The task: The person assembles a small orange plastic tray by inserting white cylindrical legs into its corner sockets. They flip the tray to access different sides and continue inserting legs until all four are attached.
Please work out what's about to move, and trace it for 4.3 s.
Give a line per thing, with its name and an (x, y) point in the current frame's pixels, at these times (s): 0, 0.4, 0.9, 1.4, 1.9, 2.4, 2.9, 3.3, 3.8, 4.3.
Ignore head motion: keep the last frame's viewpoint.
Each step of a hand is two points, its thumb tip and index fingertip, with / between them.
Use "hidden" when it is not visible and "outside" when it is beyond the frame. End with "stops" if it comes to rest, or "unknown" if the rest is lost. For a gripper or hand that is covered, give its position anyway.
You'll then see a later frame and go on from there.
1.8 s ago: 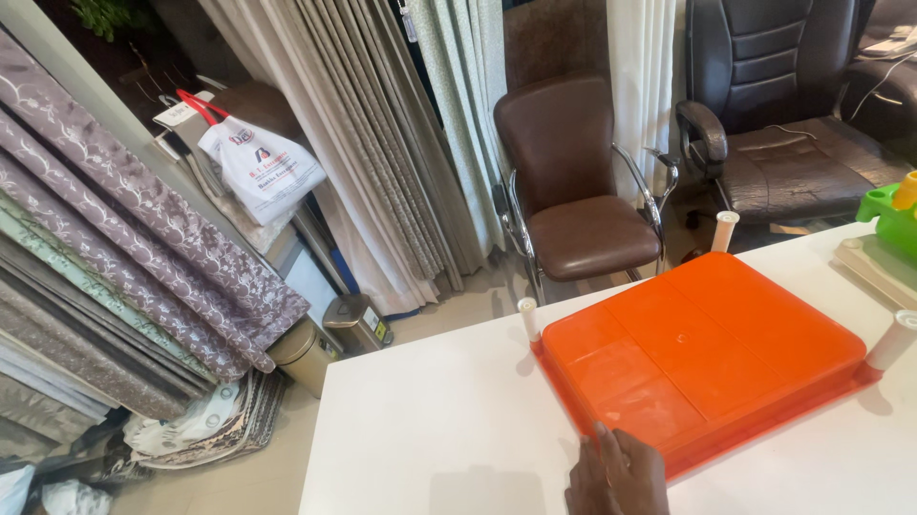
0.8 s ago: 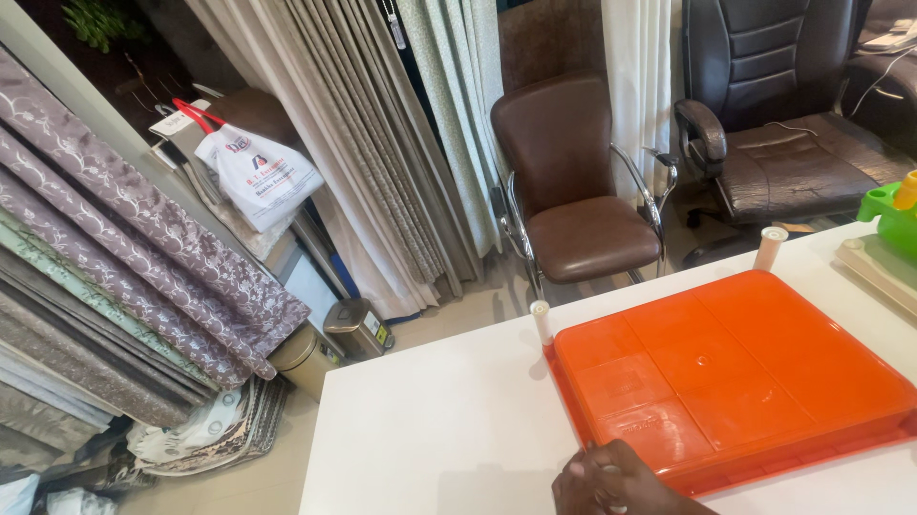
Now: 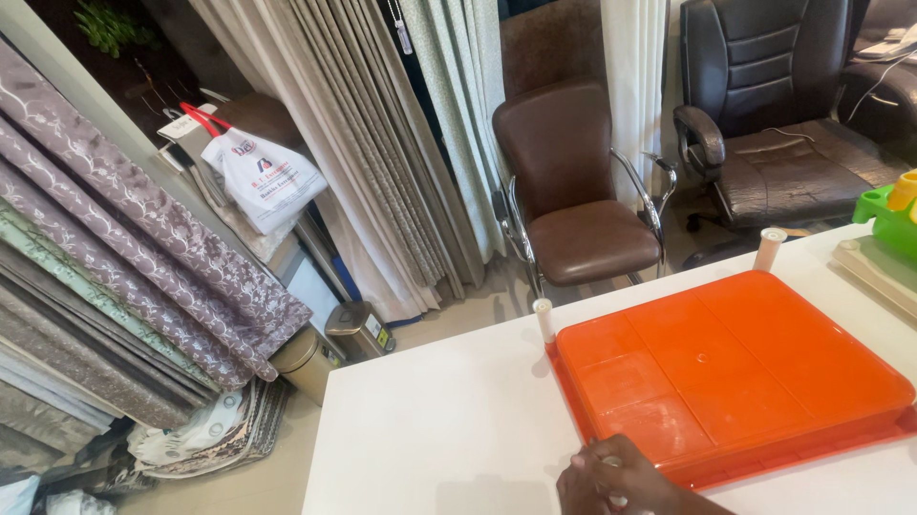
orange plastic tray: (726, 376) (727, 378) (727, 373) (727, 376) (730, 377) (710, 373) (706, 377) (705, 373) (735, 384) (731, 382)
left hand: (627, 491)/(617, 470) (627, 490)/(615, 467) (626, 500)/(611, 475) (631, 511)/(606, 494) (624, 505)/(612, 489) (628, 514)/(618, 509) outside/(620, 506) (638, 500)/(623, 478) (628, 505)/(622, 484) (630, 503)/(623, 483)
right hand: (580, 467)/(582, 482) (587, 450)/(596, 463) (587, 475)/(614, 434) (607, 477)/(617, 460) (589, 461)/(601, 451) (592, 442)/(620, 481) (598, 446)/(619, 484) (599, 447)/(619, 479) (598, 461)/(610, 482) (583, 468)/(614, 492)

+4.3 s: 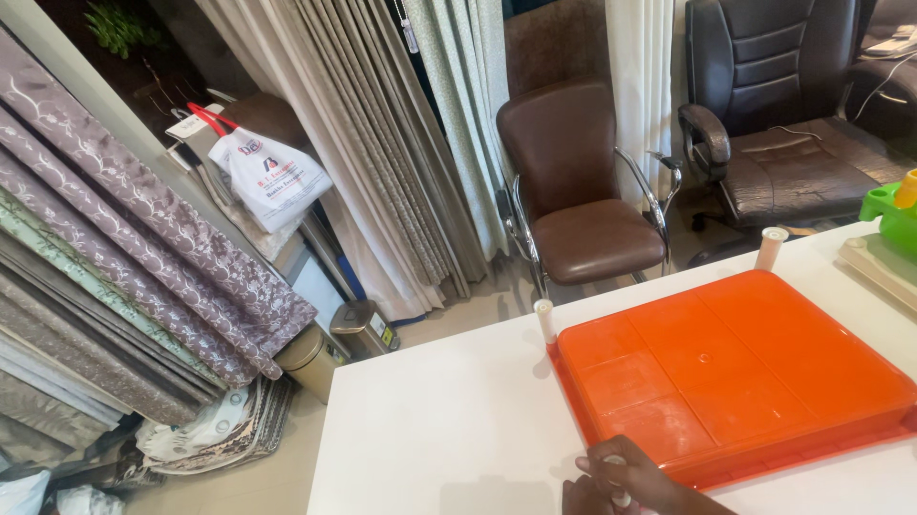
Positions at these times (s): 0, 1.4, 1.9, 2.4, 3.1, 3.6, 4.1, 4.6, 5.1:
right hand: (583, 464)/(613, 487) (590, 438)/(598, 465) (590, 445)/(594, 453) (577, 461)/(606, 481) (588, 441)/(601, 471) (580, 449)/(591, 460) (581, 478)/(610, 488) (594, 478)/(619, 469) (616, 484)/(607, 471)

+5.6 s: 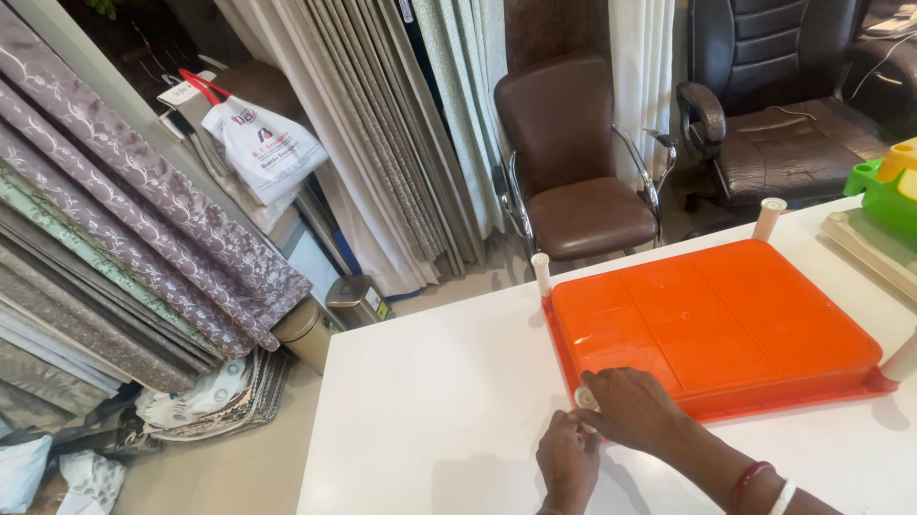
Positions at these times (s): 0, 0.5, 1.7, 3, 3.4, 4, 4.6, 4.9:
orange plastic tray: (711, 332) (713, 335) (713, 334) (689, 340) (688, 338) (689, 333) (682, 341) (676, 342)
white cylindrical leg: (587, 408) (589, 421) (615, 386) hidden hidden hidden outside outside
left hand: (597, 434)/(585, 427) (600, 427)/(587, 425) (602, 429)/(586, 425) (727, 405)/(711, 355) (725, 401)/(710, 351) (797, 398)/(776, 346) (808, 385)/(806, 343) (858, 395)/(796, 345)
right hand: (581, 415)/(597, 397) (586, 413)/(579, 396) (629, 378)/(628, 360) unknown

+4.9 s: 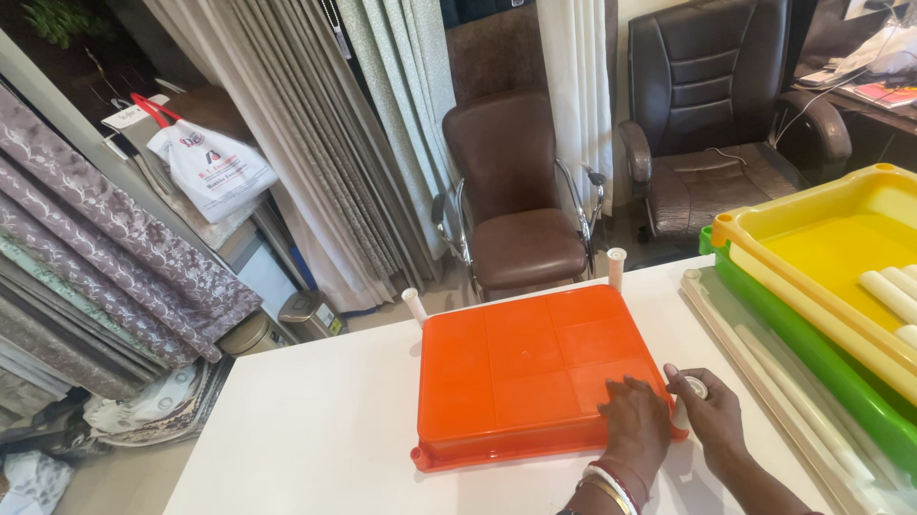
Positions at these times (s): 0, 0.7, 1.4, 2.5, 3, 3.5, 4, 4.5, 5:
left hand: (680, 434)/(639, 383) (664, 424)/(640, 383) (649, 421)/(642, 379) (646, 425)/(642, 378) (652, 426)/(641, 378) (648, 424)/(640, 381) (651, 425)/(642, 381) (644, 423)/(637, 384) (644, 424)/(637, 383)
right hand: (669, 372)/(672, 384) (666, 361)/(678, 400) (660, 367)/(664, 390) (663, 396)/(692, 399) (679, 405)/(680, 395) (668, 399)/(695, 397) (671, 398)/(675, 377) (672, 355)/(664, 398) (644, 379)/(669, 396)

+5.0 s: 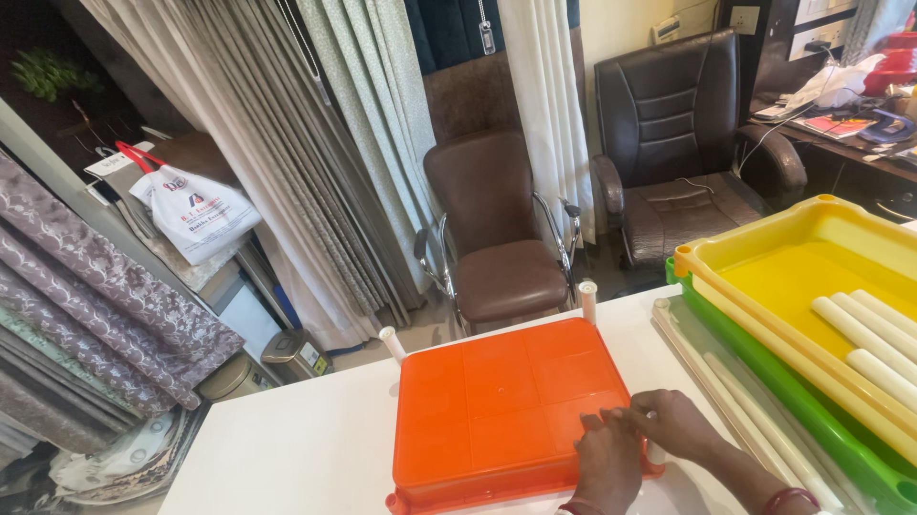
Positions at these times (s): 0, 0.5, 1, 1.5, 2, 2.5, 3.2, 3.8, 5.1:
white cylindrical leg: (655, 439) (655, 443) (652, 441) (660, 432) (660, 434) (658, 430) (659, 436) (656, 441) (636, 425)
left hand: (625, 458)/(616, 415) (629, 459)/(618, 409) (631, 464)/(622, 410) (633, 455)/(624, 409) (626, 461)/(620, 422) (630, 460)/(620, 409) (627, 458)/(619, 414) (626, 459)/(619, 410) (644, 438)/(640, 424)
right hand: (620, 412)/(645, 428) (649, 437)/(659, 426) (642, 434)/(666, 427) (637, 410)/(648, 424) (635, 421)/(658, 436) (636, 414)/(640, 419) (632, 420)/(653, 430) (679, 439)/(626, 421) (634, 437)/(648, 415)

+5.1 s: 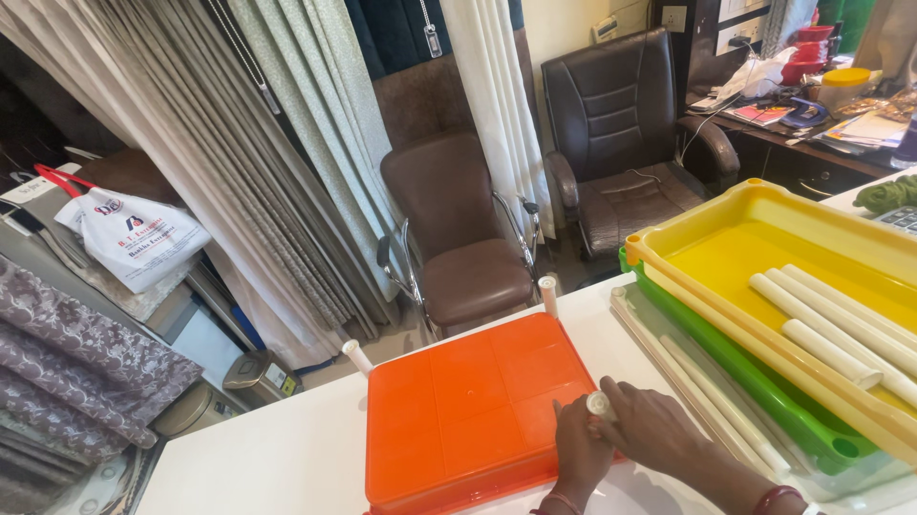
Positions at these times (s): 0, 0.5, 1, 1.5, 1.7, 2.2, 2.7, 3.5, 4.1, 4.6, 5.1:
orange plastic tray: (483, 415) (481, 413) (481, 415) (486, 436) (477, 442) (455, 445) (455, 443) (456, 435) (455, 429) (458, 435) (476, 423)
white cylindrical leg: (599, 411) (761, 285) (834, 341) (816, 339) stops
white cylindrical leg: (549, 296) (549, 296) (549, 296) (549, 296) (586, 351) (581, 381) (585, 385) (584, 387) (581, 384) (590, 397) (608, 424)
left hand: (608, 422)/(604, 408) (637, 446)/(622, 421) (624, 462)/(627, 451) (622, 512)/(619, 505) (615, 511)/(612, 493) (595, 399)/(579, 379) (591, 425)/(579, 386) (586, 397)/(584, 401) (588, 400)/(583, 401) (589, 420)/(592, 418) (588, 449)/(607, 430)
right hand: (598, 422)/(609, 399) (750, 311)/(773, 289) (803, 339)/(818, 337) (578, 353)/(586, 308) (576, 354)/(582, 340) (573, 345)/(573, 356) (577, 336)/(573, 373) (574, 340)/(574, 371) (568, 344)/(570, 366) (576, 350)/(583, 384) (578, 397)/(591, 418)

